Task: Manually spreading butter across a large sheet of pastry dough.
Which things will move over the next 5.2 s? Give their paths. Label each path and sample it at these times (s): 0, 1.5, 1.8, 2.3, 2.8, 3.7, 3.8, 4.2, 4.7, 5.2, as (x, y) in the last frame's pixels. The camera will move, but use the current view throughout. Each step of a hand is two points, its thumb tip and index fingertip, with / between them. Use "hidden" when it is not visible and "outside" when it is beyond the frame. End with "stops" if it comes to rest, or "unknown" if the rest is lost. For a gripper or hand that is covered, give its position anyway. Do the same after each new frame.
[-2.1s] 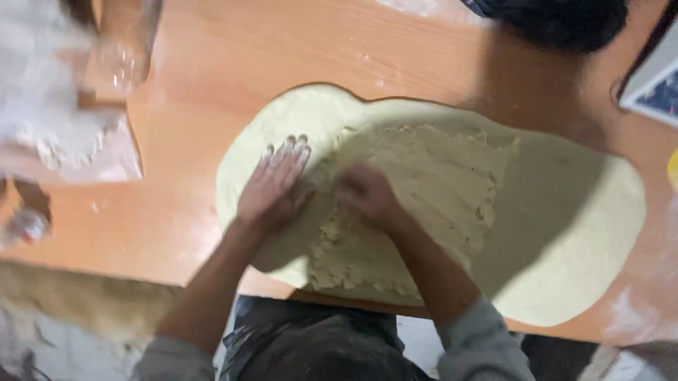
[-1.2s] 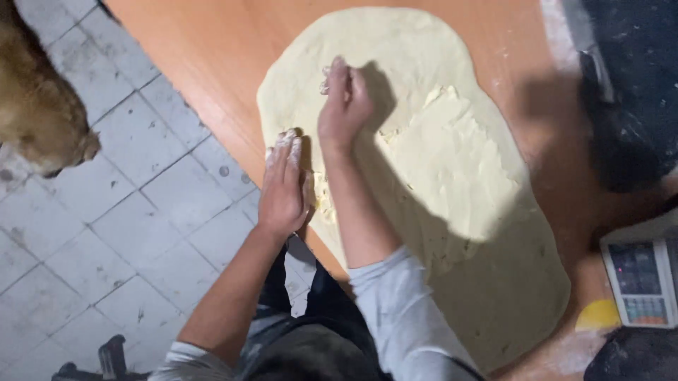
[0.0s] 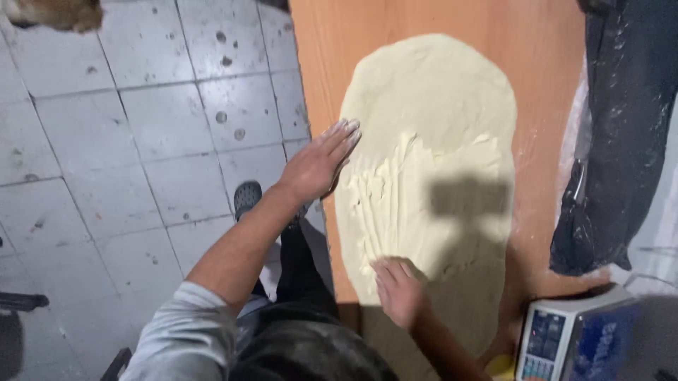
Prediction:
soft pale yellow butter: (424, 206) (434, 179) (442, 179) (425, 177) (432, 187) (429, 174) (437, 163) (425, 193) (423, 172) (423, 136)
left hand: (342, 156)/(357, 131) (349, 142)/(362, 118) (345, 241)/(346, 222) (374, 288)/(364, 275) (369, 293)/(360, 289) (369, 285)/(358, 263) (369, 277)/(361, 256) (364, 300)/(354, 279) (356, 293)/(347, 273) (349, 265)/(340, 256)
right hand: (379, 281)/(374, 264) (398, 288)/(397, 284) (412, 210)/(408, 189) (403, 221)/(399, 206) (417, 264)/(405, 246) (410, 275)/(404, 258) (423, 225)/(424, 203) (433, 169)/(432, 142) (432, 235)/(427, 207) (418, 238)/(415, 231)

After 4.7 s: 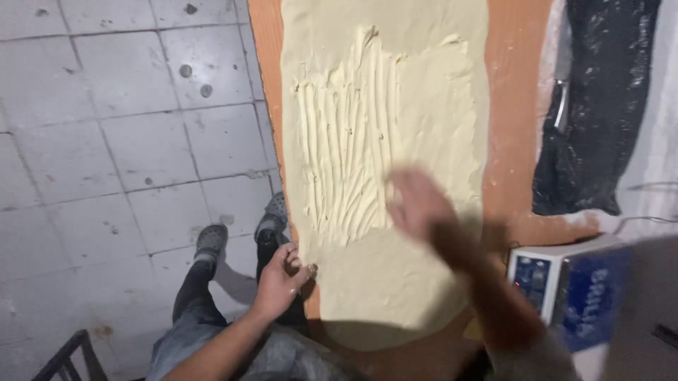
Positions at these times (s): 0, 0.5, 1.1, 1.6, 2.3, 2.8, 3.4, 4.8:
soft pale yellow butter: (383, 138) (385, 101) (379, 110) (383, 137) (389, 136) (386, 139) (381, 128) (384, 128)
left hand: (310, 269)/(302, 249) (306, 241)/(297, 232) (296, 242)/(306, 230) (299, 249)/(309, 238) (301, 245)/(312, 230) (299, 242)/(310, 228) (292, 246)/(298, 230) (288, 245)/(281, 230)
right hand: (391, 204)/(387, 175) (377, 209)/(375, 204) (329, 282)/(325, 256) (334, 301)/(332, 274) (353, 186)/(359, 166) (373, 206)/(376, 183) (348, 260)/(354, 230) (370, 205)/(370, 178)

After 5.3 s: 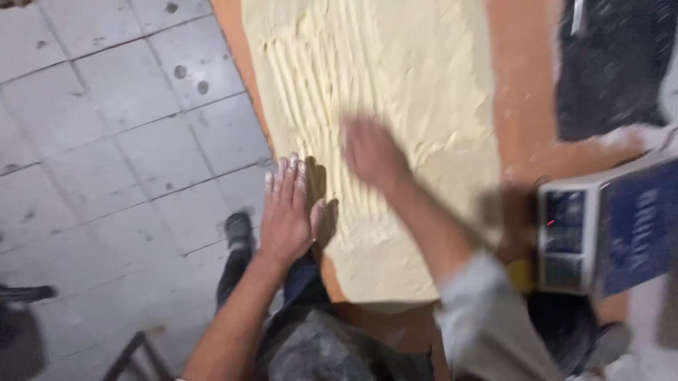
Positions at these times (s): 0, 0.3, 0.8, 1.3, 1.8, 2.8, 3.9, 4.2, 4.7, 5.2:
soft pale yellow butter: (376, 106) (359, 105) (368, 96) (371, 98) (369, 99) (383, 80) (381, 96) (401, 76) (387, 81) (379, 102)
left hand: (325, 207)/(308, 168) (332, 189)/(319, 148) (360, 129)/(343, 78) (362, 135)/(345, 82) (362, 128)/(347, 75) (394, 47)/outside (396, 66)/(408, 20) (404, 62)/(414, 14) (393, 66)/(401, 19) (393, 72)/(405, 25)
right hand: (348, 155)/(351, 126) (378, 225)/(380, 219) (398, 203)/(400, 180) (388, 211)/(388, 192) (380, 239)/(384, 218) (426, 100)/(430, 82) (450, 182)/(452, 175) (463, 97)/(469, 74) (458, 136)/(460, 119) (443, 205)/(446, 188)

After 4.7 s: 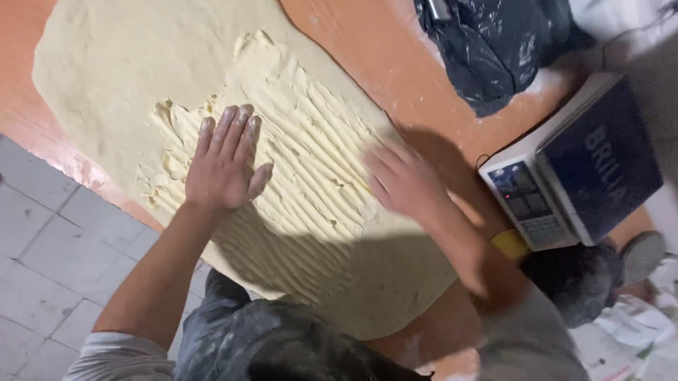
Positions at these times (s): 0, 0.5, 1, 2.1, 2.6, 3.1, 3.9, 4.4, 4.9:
soft pale yellow butter: (278, 169) (294, 169) (288, 170) (296, 172) (299, 173) (327, 173) (387, 202) (389, 214) (370, 208)
left hand: (269, 163)/(250, 115) (275, 163)/(260, 115) (273, 156)/(260, 109) (280, 165)/(265, 119) (274, 168)/(260, 121) (289, 218)/(299, 175) (315, 242)/(338, 209) (311, 240)/(335, 223) (265, 206)/(290, 183)
right hand: (373, 176)/(366, 157) (404, 230)/(399, 210) (383, 262)/(373, 244) (364, 166)/(378, 151) (386, 164)/(403, 150) (355, 299)/(368, 294) (351, 295)/(370, 301) (373, 293)/(390, 297) (387, 253)/(407, 256)

